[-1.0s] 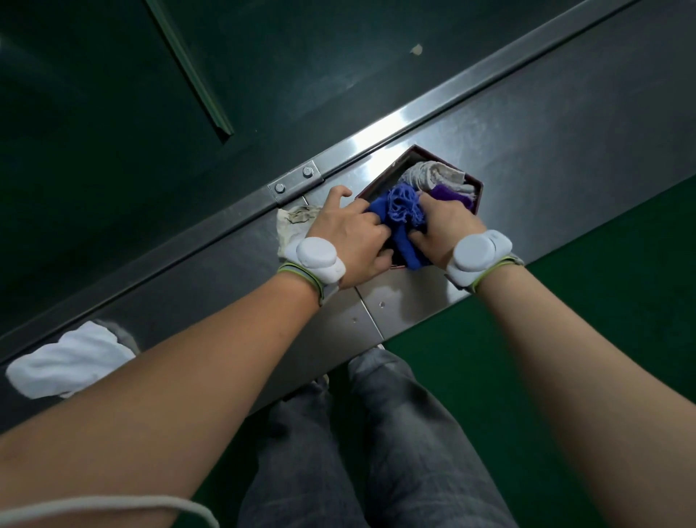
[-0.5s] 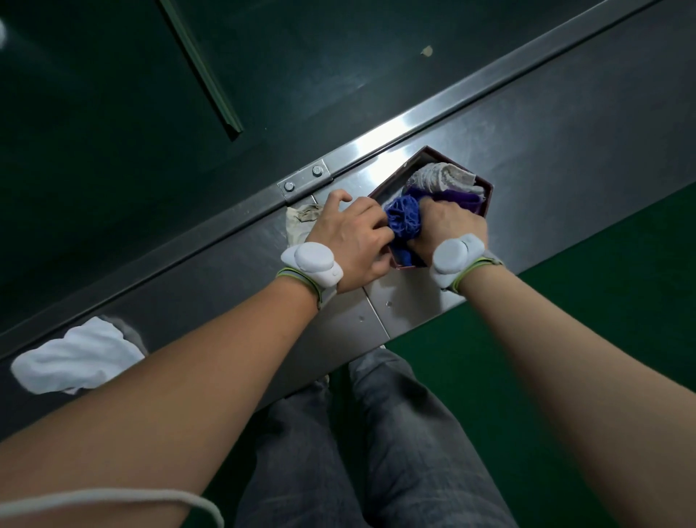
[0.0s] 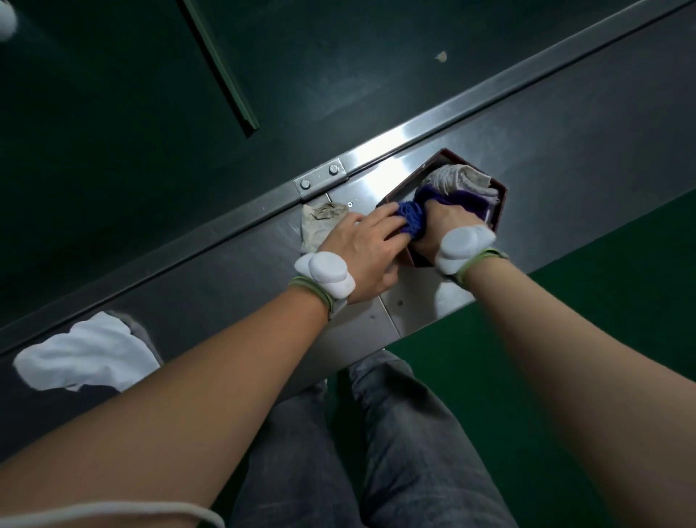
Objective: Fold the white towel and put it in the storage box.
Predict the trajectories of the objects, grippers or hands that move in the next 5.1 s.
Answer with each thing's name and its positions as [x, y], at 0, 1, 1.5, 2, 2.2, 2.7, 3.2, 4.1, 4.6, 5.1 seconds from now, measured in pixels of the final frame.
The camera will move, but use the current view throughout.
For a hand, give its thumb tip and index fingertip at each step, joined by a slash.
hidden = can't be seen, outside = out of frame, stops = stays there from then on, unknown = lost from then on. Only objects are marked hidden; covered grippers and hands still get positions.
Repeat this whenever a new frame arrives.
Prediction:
blue towel: [411, 219] [422, 234] stops
white towel: [87, 354] [85, 374] [113, 379] [41, 415] [15, 406] outside [96, 404] [170, 342] [171, 335] [210, 319]
left hand: [388, 267]/[398, 240] [69, 368]/[61, 358] [93, 356]/[95, 355] [18, 388]/[38, 390] outside outside [44, 498]/[67, 475] [145, 377]/[110, 388] [245, 360]/[226, 362] [235, 382]/[219, 356]
right hand: [416, 236]/[425, 225] [167, 397]/[169, 390] [183, 371]/[201, 362] [126, 365]/[167, 344] [130, 339]/[146, 318] [38, 206]/[25, 183] [256, 405]/[264, 394] [221, 345]/[226, 342] [227, 297]/[241, 320] [251, 356]/[251, 337]

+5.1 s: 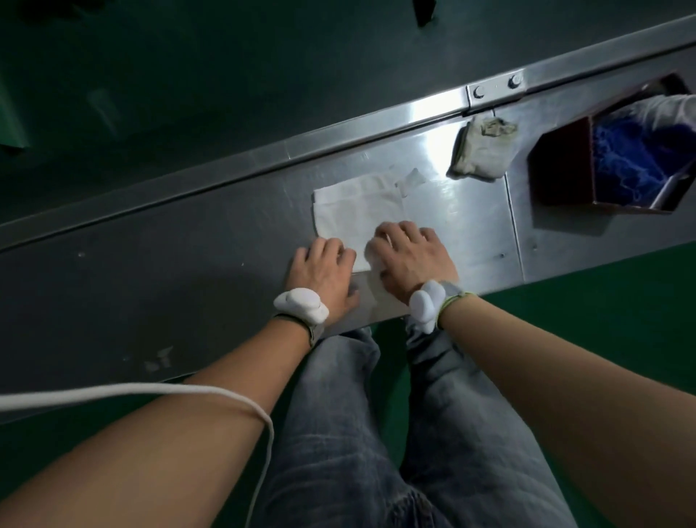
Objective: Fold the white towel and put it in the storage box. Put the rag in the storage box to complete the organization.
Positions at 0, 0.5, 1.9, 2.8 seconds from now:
white towel: [359, 216] [359, 227] outside [685, 142]
left hand: [355, 290]/[344, 260] [343, 250]/[339, 241] [653, 143]/[627, 126] [486, 153]/[455, 142]
right hand: [381, 266]/[379, 248] [387, 225]/[390, 212] [660, 173]/[670, 192] [582, 179]/[573, 182]

